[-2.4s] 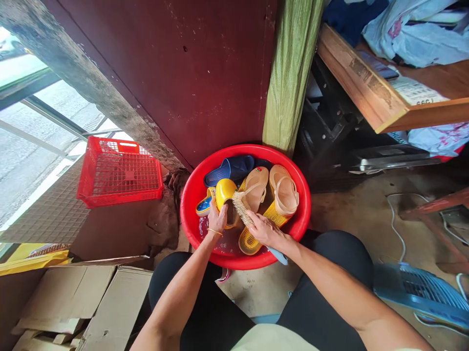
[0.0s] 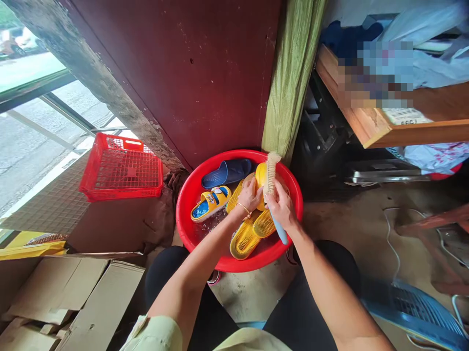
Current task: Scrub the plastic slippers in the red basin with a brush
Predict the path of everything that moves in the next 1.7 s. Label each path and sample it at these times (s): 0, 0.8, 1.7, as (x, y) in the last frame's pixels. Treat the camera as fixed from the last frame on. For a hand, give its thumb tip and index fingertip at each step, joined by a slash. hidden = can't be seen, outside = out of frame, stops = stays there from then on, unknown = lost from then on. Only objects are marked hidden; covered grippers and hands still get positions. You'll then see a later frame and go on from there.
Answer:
scrub brush with light blue handle: (273, 197) (259, 209) (258, 210)
yellow slipper with blue insole: (262, 177) (252, 188) (252, 188)
left hand: (260, 188)/(258, 182) (217, 204)/(215, 209) unknown
right hand: (267, 196)/(269, 180) (256, 206)/(252, 193) (252, 208)/(248, 193)

